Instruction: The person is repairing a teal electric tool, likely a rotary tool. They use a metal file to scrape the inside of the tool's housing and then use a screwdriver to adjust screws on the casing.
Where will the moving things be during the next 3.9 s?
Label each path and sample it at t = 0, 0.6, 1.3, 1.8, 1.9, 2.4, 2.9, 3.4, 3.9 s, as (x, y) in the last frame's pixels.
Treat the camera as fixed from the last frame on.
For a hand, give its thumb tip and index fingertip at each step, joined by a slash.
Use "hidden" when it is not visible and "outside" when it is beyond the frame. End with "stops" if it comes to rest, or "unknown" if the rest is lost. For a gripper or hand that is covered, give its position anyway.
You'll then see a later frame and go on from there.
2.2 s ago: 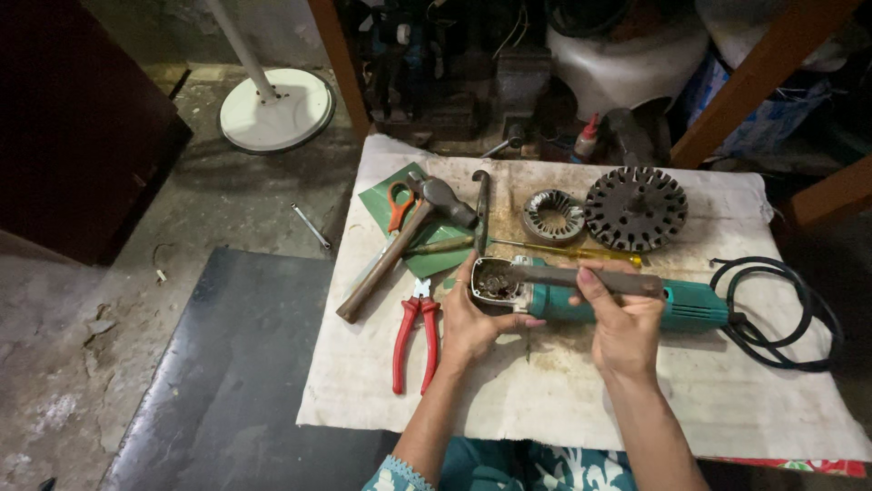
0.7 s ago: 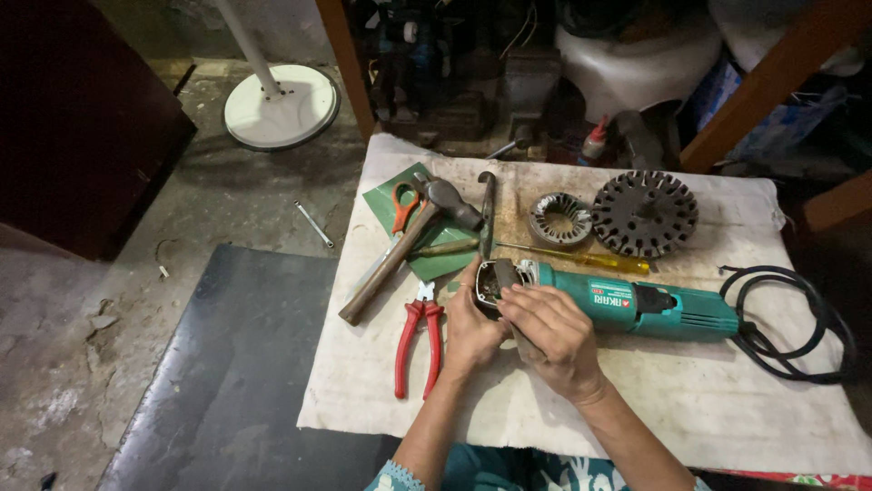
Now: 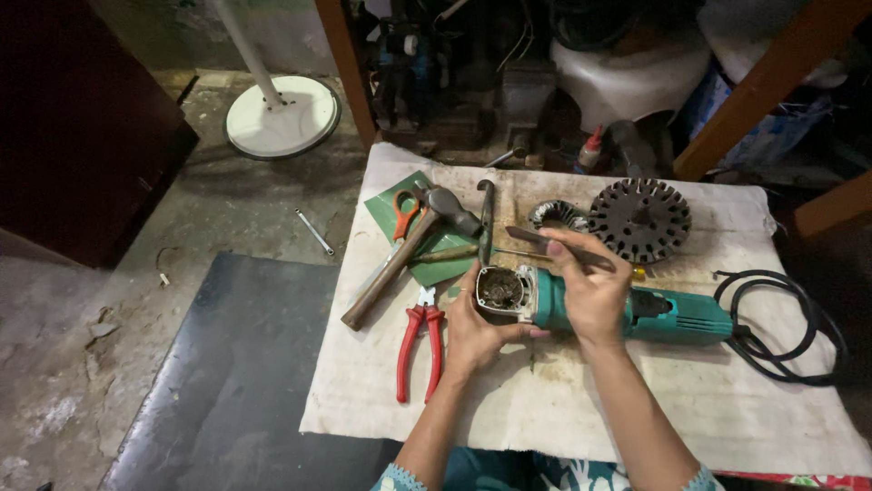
teal angle grinder with black cord: (624, 310) (578, 312) (617, 300) (609, 308) (607, 306) (608, 308) (608, 306) (610, 310) (566, 302)
flat metal file: (559, 248) (580, 275) (578, 300) (529, 308) (529, 308) (530, 311) (531, 311) (532, 299) (578, 256)
right hand: (550, 244)/(551, 235) (591, 255)/(583, 253) (556, 303)/(552, 295) (524, 328)/(518, 314) (525, 328)/(519, 315) (526, 323)/(520, 310) (525, 317)/(519, 299) (520, 292)/(512, 274) (631, 249)/(594, 230)

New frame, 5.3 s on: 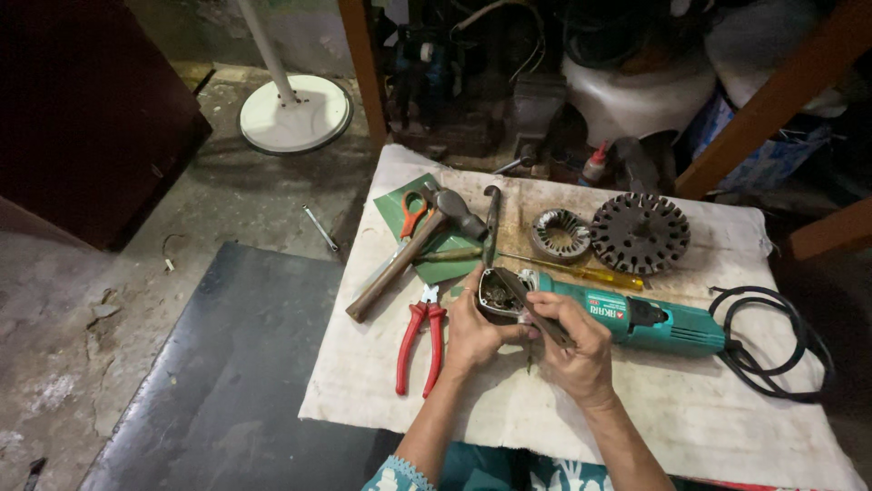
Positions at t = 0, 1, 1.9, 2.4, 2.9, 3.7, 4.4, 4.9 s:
teal angle grinder with black cord: (604, 311) (611, 314) (578, 318) (614, 306) (614, 306) (580, 312) (603, 315) (603, 314)
flat metal file: (534, 310) (527, 299) (566, 271) (560, 308) (546, 300) (583, 261) (586, 301) (524, 349)
right hand: (535, 324)/(540, 307) (533, 319)/(528, 294) (578, 268)/(573, 271) (542, 301)/(543, 288) (543, 306)/(540, 288) (601, 261)/(590, 266) (581, 305)/(576, 288) (543, 391)/(520, 351)

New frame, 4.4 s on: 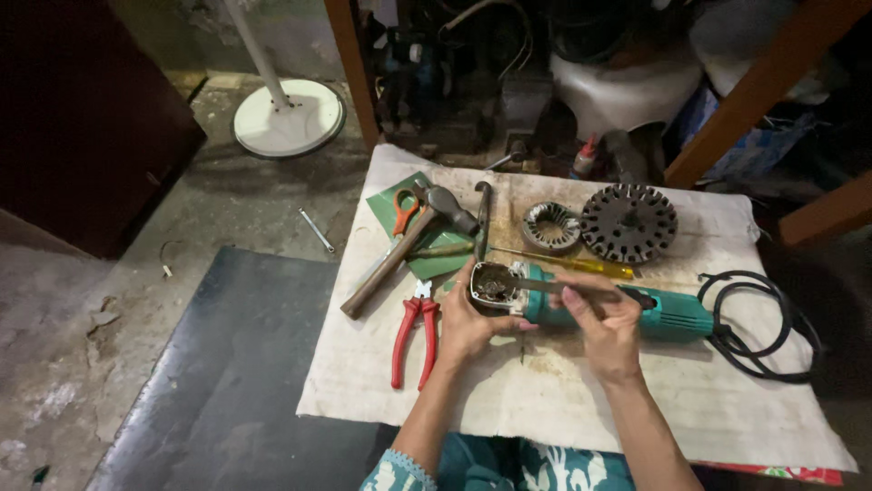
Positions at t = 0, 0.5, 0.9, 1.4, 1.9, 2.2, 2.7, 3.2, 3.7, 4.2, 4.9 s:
teal angle grinder with black cord: (589, 303) (588, 302) (593, 305) (590, 304) (584, 292) (588, 294) (585, 300) (590, 298) (588, 302) (590, 302) (589, 284)
flat metal file: (570, 289) (511, 338) (519, 346) (529, 351) (568, 314) (551, 323) (598, 256) (614, 242) hidden hidden hidden
yellow-handled screwdriver: (567, 262) (567, 262) (567, 262) (567, 262) (567, 262) (567, 262) (567, 262) (567, 262) (564, 259) (623, 248) (605, 256)
left hand: (527, 325)/(472, 257) (513, 318)/(481, 256) (514, 320)/(480, 254) (517, 321)/(481, 255) (519, 324)/(480, 258) (516, 323)/(484, 258) (518, 326)/(481, 255) (517, 321)/(474, 255) (519, 324)/(482, 259) (515, 323)/(480, 257) (528, 290)/(509, 262)
right hand: (565, 293)/(560, 277) (531, 379)/(506, 340) (531, 382)/(513, 348) (545, 381)/(526, 352) (569, 311)/(575, 299) (542, 330)/(561, 317) (591, 266)/(608, 251) (600, 230)/(605, 216) (588, 278)/(584, 255) (642, 277)/(649, 260) (620, 294)/(618, 274)

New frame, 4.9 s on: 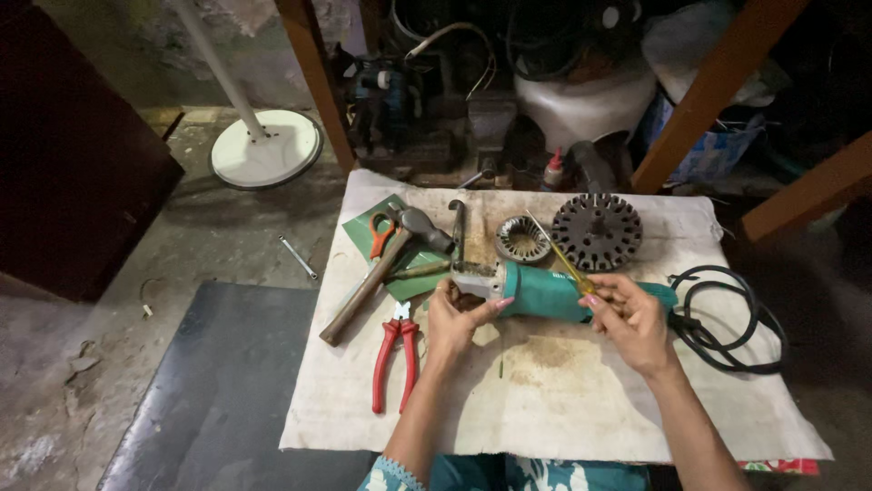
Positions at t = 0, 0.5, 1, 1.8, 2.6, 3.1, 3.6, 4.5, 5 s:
teal angle grinder with black cord: (560, 295) (564, 292) (576, 290) (568, 313) (579, 334) (579, 345) (579, 350) (582, 347) (555, 325)
yellow-handled screwdriver: (570, 267) (588, 270) (634, 256) (602, 319) (591, 282) (591, 298) (594, 303) (712, 294) (709, 293)
left hand: (501, 305)/(481, 278) (502, 307)/(478, 274) (505, 308)/(480, 277) (512, 353)/(457, 320) (564, 368)/(569, 321) (568, 365)/(576, 324) (571, 370)/(577, 325) (584, 374)/(570, 342) (559, 347)/(559, 318)
right hand: (592, 302)/(588, 282) (607, 297)/(602, 277) (632, 295)/(650, 267) (612, 355)/(621, 326) (602, 312)/(616, 303) (601, 331)/(617, 321) (603, 336)/(618, 327) (693, 337)/(691, 330) (694, 335)/(693, 323)

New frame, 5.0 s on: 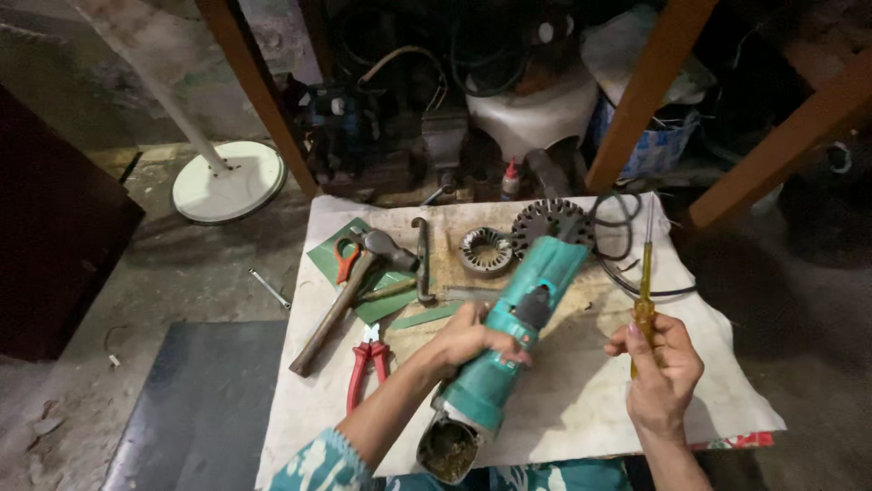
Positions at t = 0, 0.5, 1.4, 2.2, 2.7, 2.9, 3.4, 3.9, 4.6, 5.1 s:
teal angle grinder with black cord: (510, 334) (467, 313) (443, 297) (447, 299) (438, 301) (438, 300) (431, 297) (426, 303) (436, 301) (454, 296)
yellow-handled screwdriver: (644, 289) (616, 297) (539, 320) (549, 310) (523, 312) (517, 319) (517, 319) (517, 319) (517, 319) (522, 325)
left hand: (512, 355)/(515, 326) (462, 285)/(478, 285) (415, 284)/(456, 269) (418, 278)/(458, 273) (416, 288)/(460, 273) (412, 289)/(457, 271) (407, 289)/(452, 267) (401, 295)/(446, 270) (408, 290)/(453, 285) (435, 285)/(470, 282)
right hand: (636, 330)/(636, 319) (613, 338)/(614, 333) (552, 358)/(560, 337) (554, 347)/(562, 331) (536, 337)/(545, 325) (594, 272)/(613, 250) (616, 201)/(622, 202) (452, 162)/(468, 161) (517, 311)/(531, 300) (540, 351)/(546, 338)

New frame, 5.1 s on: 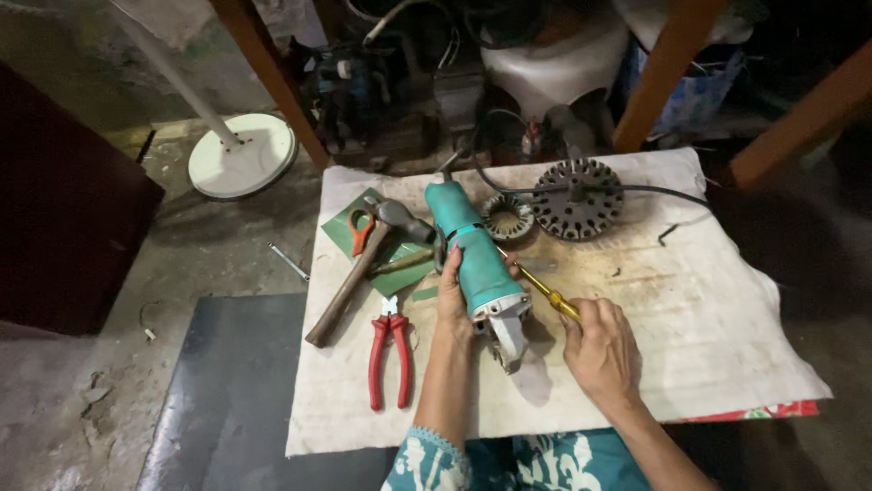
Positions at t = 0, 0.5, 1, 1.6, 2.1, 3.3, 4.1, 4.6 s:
teal angle grinder with black cord: (476, 263) (469, 269) (460, 234) (481, 244) (474, 241) (471, 250) (468, 244) (473, 240)
yellow-handled screwdriver: (548, 292) (560, 282) (566, 279) (567, 281) (566, 284) (551, 292) (572, 300) (610, 351)
left hand: (456, 252)/(492, 248) (462, 266)/(487, 252) (450, 223)/(462, 214) (480, 222)/(480, 228) (491, 241)/(441, 223) (414, 361)/(446, 355) (512, 291)/(493, 252) (537, 303)/(512, 258)
right hand: (567, 318)/(573, 304) (578, 305)/(581, 296) (585, 304)/(587, 297) (588, 307)/(587, 299) (588, 307)/(587, 300) (574, 315)/(577, 308) (591, 327)/(597, 316) (637, 386)/(644, 370)

